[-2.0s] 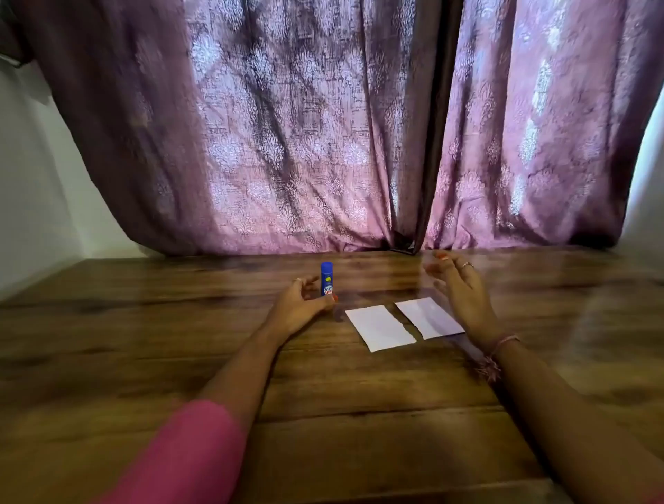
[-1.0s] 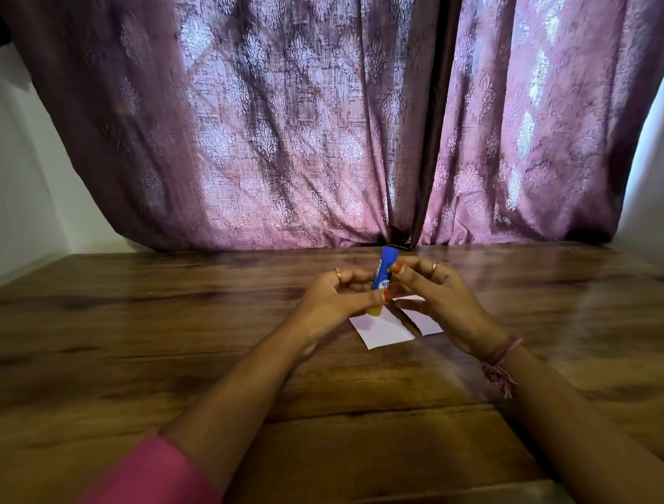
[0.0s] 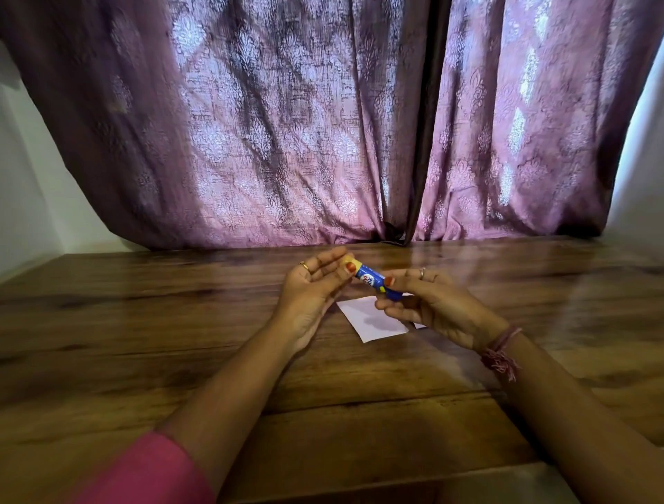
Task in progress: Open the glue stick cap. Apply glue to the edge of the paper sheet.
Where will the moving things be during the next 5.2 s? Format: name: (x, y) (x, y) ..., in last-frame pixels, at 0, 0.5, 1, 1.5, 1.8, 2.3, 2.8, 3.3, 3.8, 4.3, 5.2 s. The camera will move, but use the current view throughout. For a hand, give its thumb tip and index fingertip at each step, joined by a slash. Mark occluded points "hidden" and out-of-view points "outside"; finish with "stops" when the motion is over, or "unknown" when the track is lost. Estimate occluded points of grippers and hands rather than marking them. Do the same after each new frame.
blue glue stick: (376, 281) (378, 302) (366, 290) (372, 290) (355, 305) (366, 293) (371, 288) (385, 280) (377, 285) (366, 276) (361, 268)
yellow glue stick cap: (353, 265) (366, 272) (343, 260) (356, 257) (318, 237) (301, 296) stops
left hand: (352, 271)/(349, 252) (361, 270)/(372, 252) (364, 257)/(346, 257) (355, 263)/(365, 240) (316, 241)/(316, 222) (303, 300)/(304, 285) (300, 299)/(288, 274) (370, 277)/(380, 269) (377, 283)/(387, 270) (367, 275)/(370, 264) (365, 270)/(366, 261)
right hand: (389, 282)/(375, 280) (378, 292)/(356, 300) (358, 295)/(347, 283) (371, 277)/(354, 284) (348, 311)/(339, 302) (361, 296)/(351, 287) (367, 288)/(356, 279) (389, 272)/(369, 278) (384, 307)/(358, 312) (363, 304)/(354, 308) (371, 298)/(358, 295)

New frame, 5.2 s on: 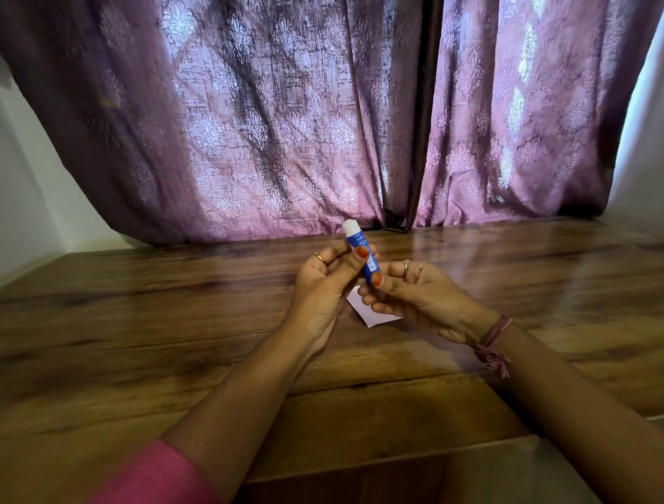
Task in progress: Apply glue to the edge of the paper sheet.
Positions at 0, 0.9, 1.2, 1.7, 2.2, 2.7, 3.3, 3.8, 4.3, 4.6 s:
blue glue stick: (363, 254) (360, 256) (358, 255) (357, 255) (360, 256) (355, 252) (369, 261) (419, 252) (449, 264) (453, 267)
left hand: (367, 255)/(367, 247) (363, 256)/(364, 250) (362, 256)/(363, 250) (360, 257)/(361, 249) (363, 257)/(365, 250) (358, 255)/(362, 249) (374, 259)/(376, 252) (347, 317)/(348, 304) (366, 300)/(364, 286) (370, 318)/(367, 306)
right hand: (374, 283)/(360, 280) (371, 276)/(358, 281) (368, 277)/(354, 277) (369, 274)/(354, 281) (366, 285)/(365, 284) (367, 278)/(358, 282) (379, 275)/(369, 263) (429, 255)/(417, 250) (456, 253)/(447, 261) (459, 257)/(444, 260)

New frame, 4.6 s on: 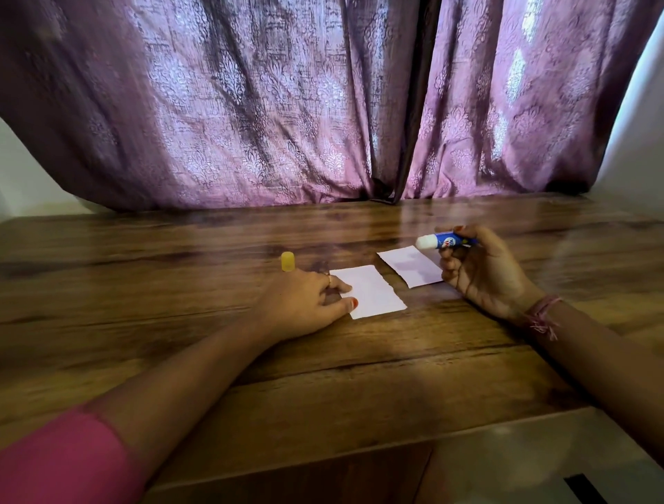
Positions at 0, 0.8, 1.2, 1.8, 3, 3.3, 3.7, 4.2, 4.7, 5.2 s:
blue glue stick: (446, 241) (424, 254) (399, 266) (397, 270) (398, 274) (401, 275) (402, 278) (402, 280) (404, 284) (407, 289)
white paper sheet: (367, 291) (348, 335) (334, 330) (329, 335) stops
left hand: (357, 294)/(353, 281) (362, 318)/(352, 290) (358, 311)/(356, 289) (359, 319)/(355, 291) stops
right hand: (453, 231)/(438, 233) (415, 259)/(409, 261) (391, 268)/(383, 276) (387, 272)/(385, 281) (388, 277)/(387, 285) (392, 279)/(389, 288) (394, 282)/(392, 289) (394, 285)/(392, 292) (396, 290)/(394, 298) (400, 295)/(398, 301)

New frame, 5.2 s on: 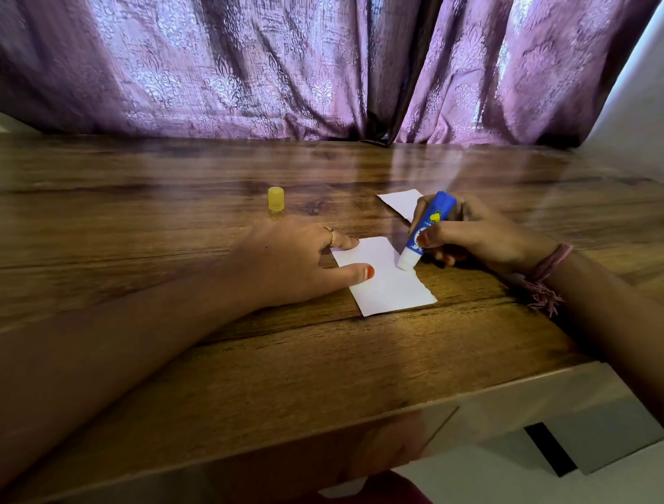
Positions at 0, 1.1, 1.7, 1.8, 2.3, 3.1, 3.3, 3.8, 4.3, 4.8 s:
blue glue stick: (427, 231) (435, 243) (442, 251) (439, 250) (467, 205) (494, 237) (480, 243) (462, 247) (459, 248) (457, 252)
left hand: (371, 265)/(359, 235) (374, 268)/(360, 236) (373, 266)/(360, 236) (373, 268)/(360, 236) (374, 266)/(352, 234) (354, 276)/(379, 278) (357, 279)/(390, 281) (355, 280)/(391, 281) (364, 287)/(399, 285) (365, 289)/(402, 288)
right hand: (416, 238)/(417, 245) (430, 257)/(426, 255) (440, 264)/(432, 261) (441, 262)/(435, 260) (458, 215)/(452, 218) (479, 243)/(483, 245) (459, 243)/(459, 256) (437, 247)/(449, 263) (435, 248)/(445, 261) (438, 251)/(444, 270)

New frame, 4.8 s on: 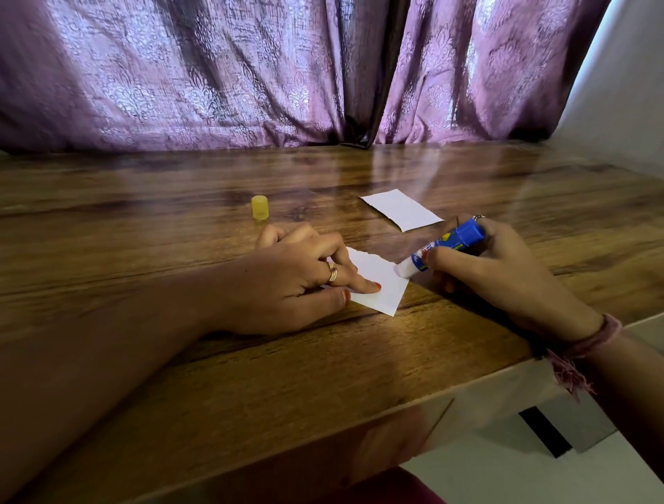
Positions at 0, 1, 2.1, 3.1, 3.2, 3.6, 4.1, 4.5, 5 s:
blue glue stick: (441, 248) (438, 258) (428, 270) (462, 235) (473, 232) (493, 240) (485, 242) (462, 248) (445, 256)
white paper sheet: (367, 277) (366, 278) (365, 278) (366, 280) (366, 292) (354, 296) (360, 302) (358, 304) (354, 303)
left hand: (354, 292)/(391, 288) (352, 281)/(386, 288) (349, 281)/(382, 281) (356, 280)/(378, 290) (361, 280)/(363, 295) (330, 274)/(345, 272) (342, 289)/(385, 296) (347, 288)/(389, 279) (343, 276)/(386, 268)
right hand: (423, 249)/(430, 267) (410, 263)/(424, 269) (409, 282)/(417, 280) (439, 238)/(458, 249) (451, 234)/(462, 251) (473, 246)/(489, 256) (467, 241)/(479, 248) (445, 248)/(446, 255) (425, 255)/(435, 264)

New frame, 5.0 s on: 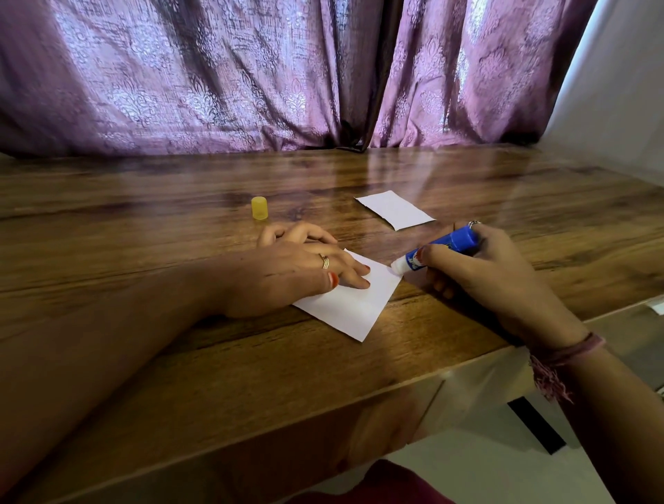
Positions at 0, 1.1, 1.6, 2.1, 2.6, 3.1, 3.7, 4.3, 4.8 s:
blue glue stick: (435, 251) (434, 257) (429, 260) (427, 264) (423, 269) (423, 275) (445, 257) (422, 268) (424, 275)
left hand: (339, 270)/(379, 261) (349, 279)/(377, 284) (347, 279)/(376, 287) (345, 280)/(374, 288) (345, 280)/(375, 288) (345, 278)/(374, 285) (348, 276)/(376, 286) (362, 294)/(372, 278) (361, 294)/(371, 280)
right hand: (417, 251)/(426, 260) (415, 258)/(429, 267) (413, 263)/(425, 269) (401, 270)/(426, 275) (403, 277)/(414, 277) (400, 284)/(411, 283) (424, 258)/(437, 265) (406, 270)/(419, 274) (399, 281)/(421, 286)

